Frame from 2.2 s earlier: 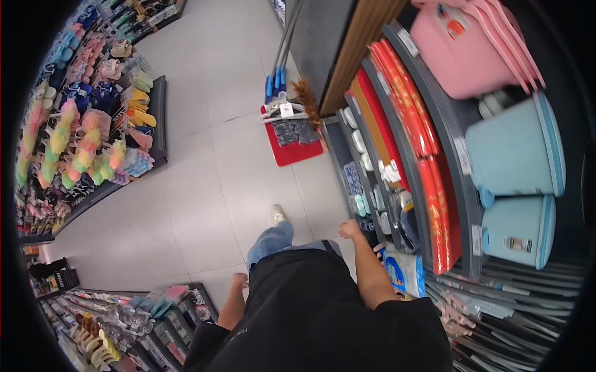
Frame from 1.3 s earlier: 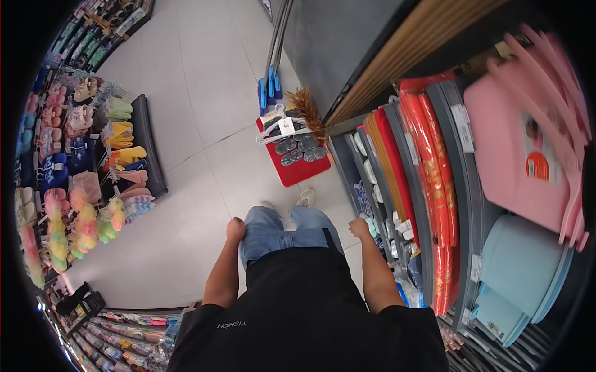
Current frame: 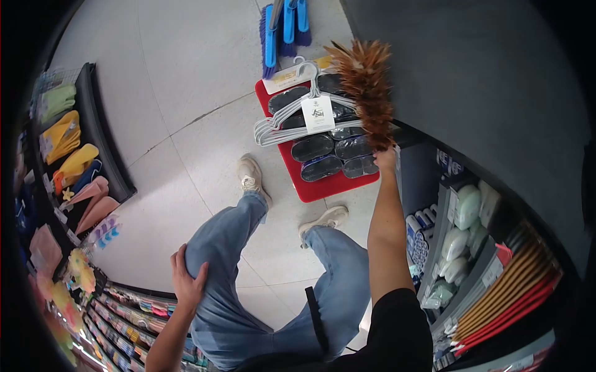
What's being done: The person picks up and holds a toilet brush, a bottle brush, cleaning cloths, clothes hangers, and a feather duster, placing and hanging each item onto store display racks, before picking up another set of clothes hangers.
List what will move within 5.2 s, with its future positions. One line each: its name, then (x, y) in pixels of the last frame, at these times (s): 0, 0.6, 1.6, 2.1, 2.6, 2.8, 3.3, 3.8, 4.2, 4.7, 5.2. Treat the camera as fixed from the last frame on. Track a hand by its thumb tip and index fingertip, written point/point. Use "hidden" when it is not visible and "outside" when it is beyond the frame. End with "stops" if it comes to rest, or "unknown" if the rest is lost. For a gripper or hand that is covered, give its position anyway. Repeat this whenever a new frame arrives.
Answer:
brown feather duster with orange hook handle: (372, 100) (335, 157) outside outside outside outside outside outside outside outside outside
left hand: (205, 266)/(184, 246) (226, 284)/(206, 269) outside outside outside outside outside outside outside outside outside
right hand: (376, 152)/(382, 144) (363, 184)/(367, 178) outside outside outside outside outside outside outside outside outside

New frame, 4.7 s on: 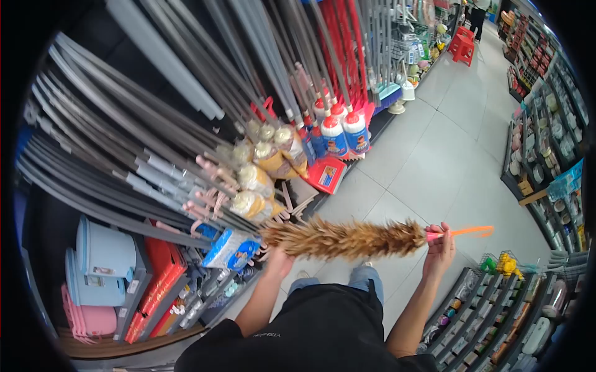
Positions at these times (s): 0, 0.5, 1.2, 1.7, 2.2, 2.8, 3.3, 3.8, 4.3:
brown feather duster with orange hook handle: (349, 239) (437, 217) (447, 116) (416, 70) (394, 58) (400, 9) outside outside outside
left hand: (291, 239)/(294, 232) (385, 236)/(386, 228) (437, 140)/(437, 138) (416, 99)/(413, 94) (406, 56)/(398, 46) (412, 68)/(406, 68) (413, 78)/(406, 79) stops
right hand: (451, 233)/(443, 223) (492, 190)/(486, 180) (442, 108)/(444, 102) (424, 85)/(422, 82) (410, 73)/(405, 69) (411, 29)/(408, 28) outside outside outside

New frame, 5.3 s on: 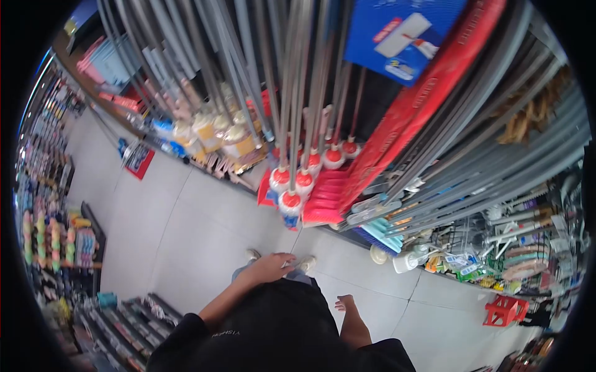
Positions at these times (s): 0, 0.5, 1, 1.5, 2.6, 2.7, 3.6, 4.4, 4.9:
left hand: (292, 268)/(294, 258) (212, 269)/(213, 268) (198, 323)/(200, 323) (175, 287)/(177, 285) (129, 253)/(129, 254) (121, 247)/(121, 247) (97, 200)/(99, 202) (92, 165)/(93, 165) (119, 163)/(118, 163)
right hand: (336, 296)/(336, 300) (314, 262)/(315, 263) (239, 251)/(243, 251) (208, 228)/(211, 229) (142, 179)/(144, 181) (133, 176)/(134, 178) (118, 142)/(120, 143) (99, 154)/(100, 155) (109, 160)/(110, 161)

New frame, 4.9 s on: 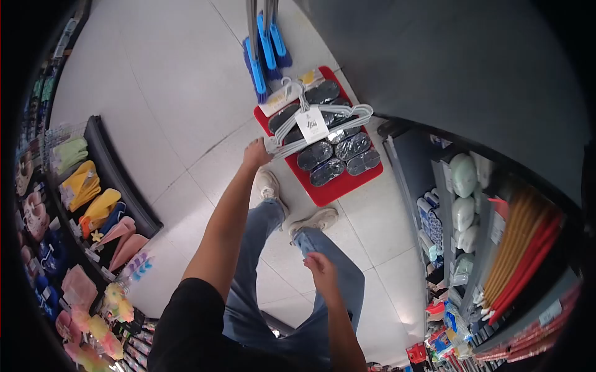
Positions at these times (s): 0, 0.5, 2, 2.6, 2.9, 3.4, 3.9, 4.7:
bunch of white clothes hangers: (313, 126) (315, 136) outside outside outside outside outside outside
left hand: (272, 155)/(262, 139) (280, 171)/(280, 165) outside outside outside outside outside outside
right hand: (310, 259)/(308, 255) (310, 272)/(308, 268) outside outside outside outside outside outside

